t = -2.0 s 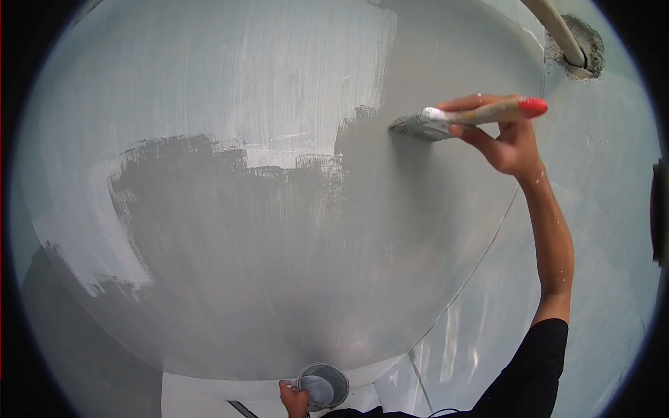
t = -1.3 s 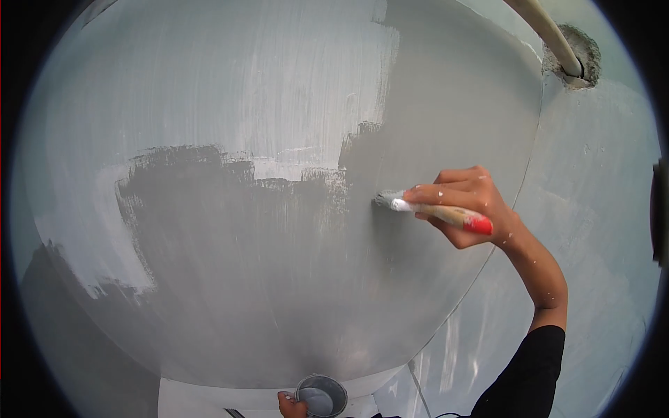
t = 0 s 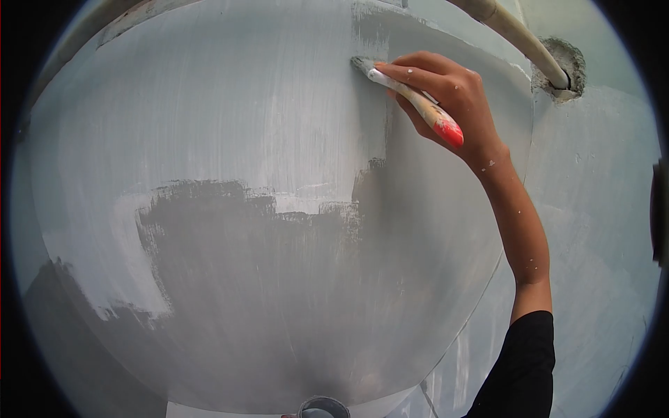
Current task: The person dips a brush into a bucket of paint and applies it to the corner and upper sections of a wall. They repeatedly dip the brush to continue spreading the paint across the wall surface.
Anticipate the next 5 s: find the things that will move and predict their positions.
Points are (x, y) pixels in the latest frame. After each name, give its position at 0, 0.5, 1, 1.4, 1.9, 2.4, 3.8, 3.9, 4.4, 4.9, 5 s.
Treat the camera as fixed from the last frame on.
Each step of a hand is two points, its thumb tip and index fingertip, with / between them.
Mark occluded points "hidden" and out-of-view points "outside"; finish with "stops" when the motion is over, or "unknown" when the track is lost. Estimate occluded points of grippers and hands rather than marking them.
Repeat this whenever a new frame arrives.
wooden paintbrush with red tip: (406, 94) (439, 78) (465, 68) (466, 71) (423, 42) (409, 72) (393, 223) (394, 148) (378, 216) (378, 63) (400, 58)

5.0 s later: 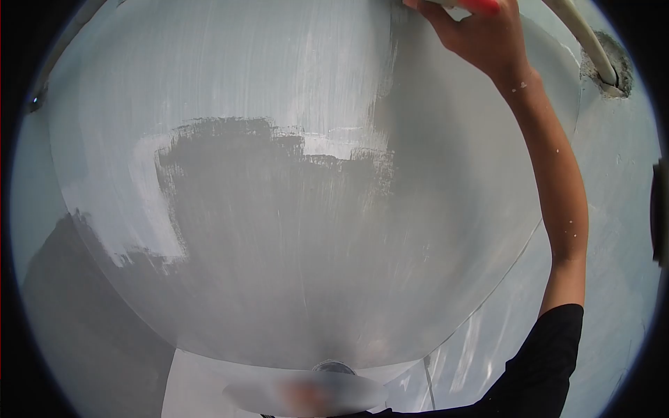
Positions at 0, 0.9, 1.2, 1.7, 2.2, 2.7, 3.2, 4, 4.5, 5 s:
wooden paintbrush with red tip: (450, 4) (388, 214) (386, 244) (395, 187) (388, 265) (461, 202) (425, 299) (414, 330) (572, 158) (445, 297)
small gray paint bucket: (333, 374) (329, 378) (328, 383) (326, 382) (323, 384) (328, 387) (334, 386) (332, 386) (337, 385) (331, 387)
right hand: (411, 13)/outside (387, 199)/(379, 192) (381, 232)/(375, 229) (389, 174)/(384, 164) (386, 266)/(382, 260) (457, 195)/(457, 189) (421, 298)/(417, 293) (408, 326)/(406, 322) (526, 112)/(531, 103) (438, 300)/(438, 294)

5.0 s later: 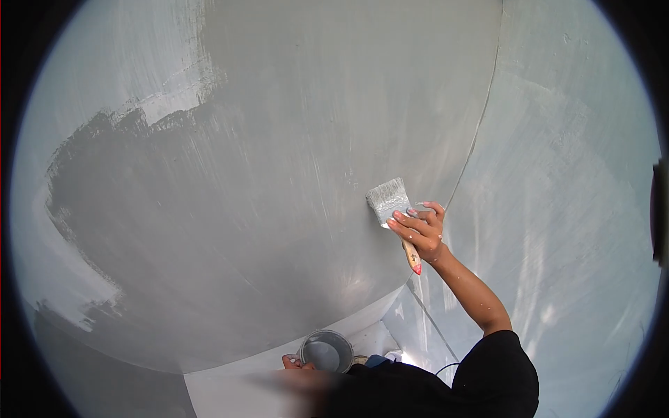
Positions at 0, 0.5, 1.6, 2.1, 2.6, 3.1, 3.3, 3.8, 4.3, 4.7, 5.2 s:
wooden paintbrush with red tip: (399, 224) (387, 256) (329, 342) (326, 332) (315, 335) (316, 327) (317, 322) (309, 311) (253, 156) outside hidden
small gray paint bucket: (326, 353) (326, 354) (320, 348) (321, 339) (318, 339) (312, 348) (306, 347) (296, 347) (305, 346) (302, 346) (297, 340)
left hand: (309, 365)/(295, 358) (310, 364)/(295, 358) (308, 359)/(295, 355) (309, 349)/(295, 346) (308, 350)/(294, 348) (300, 362)/(287, 361) (296, 363)/(282, 361) (285, 362)/(269, 358) (292, 362)/(274, 357) (291, 363)/(275, 362) (291, 365)/(277, 365)
right hand: (394, 229)/(390, 223) (383, 258)/(378, 253) (326, 347)/(322, 342) (326, 335)/(325, 328) (315, 340)/(311, 333) (315, 318)/(313, 321) (317, 310)/(313, 318) (306, 309)/(299, 303) (238, 146)/(233, 133) unknown

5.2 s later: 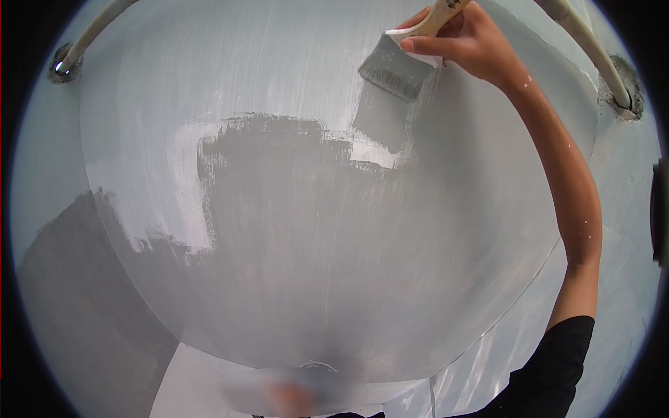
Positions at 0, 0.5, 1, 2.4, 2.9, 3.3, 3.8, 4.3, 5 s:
wooden paintbrush with red tip: (416, 42) (424, 58) (443, 35) (483, 2) outside (393, 212) (461, 2) (439, 170) (416, 195)
left hand: (298, 390)/(287, 383) (292, 391)/(288, 386) (288, 391)/(285, 383) (292, 394)/(287, 388) (288, 395)/(285, 389) stops
right hand: (407, 52)/(405, 31) (423, 57)/(403, 41) (448, 36)/(431, 14) (470, 6)/outside outside (397, 209)/(380, 196) (452, 10)/outside (432, 172)/(422, 160) (420, 186)/(411, 177)

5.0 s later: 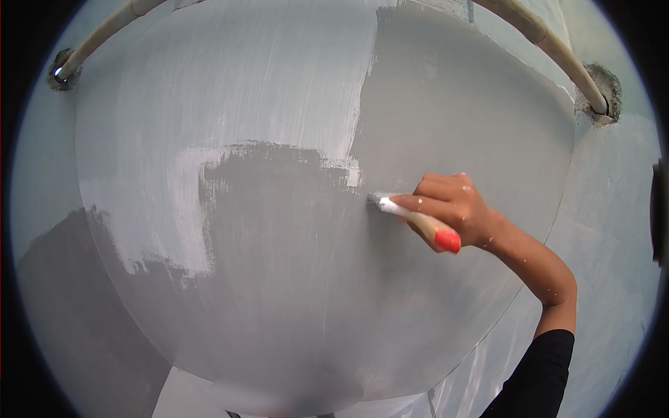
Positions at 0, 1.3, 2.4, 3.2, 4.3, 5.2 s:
wooden paintbrush with red tip: (410, 215) (448, 36) (341, 60) (336, 92) (328, 162) (355, 17)
left hand: (285, 417)/(280, 412) outside/(277, 413) (285, 417)/(282, 414) outside outside outside
right hand: (412, 207)/(405, 200) (435, 38)/(425, 20) (351, 55)/(330, 44) (347, 87)/(323, 81) (332, 173)/(335, 165) (351, 17)/(358, 18)

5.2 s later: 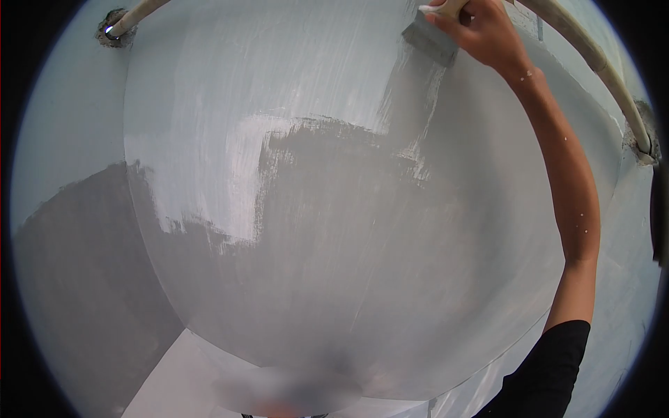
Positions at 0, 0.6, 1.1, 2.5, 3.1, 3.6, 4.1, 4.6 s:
wooden paintbrush with red tip: (443, 17) (444, 56) (411, 207) (406, 207) (392, 232) (417, 149) (477, 210) (482, 231)
right hand: (441, 15)/(446, 18) (434, 63)/(432, 50) (413, 200)/(402, 187) (404, 210)/(406, 203) (400, 224)/(393, 215) (408, 161)/(411, 155) (472, 208)/(468, 193) (470, 237)/(470, 224)

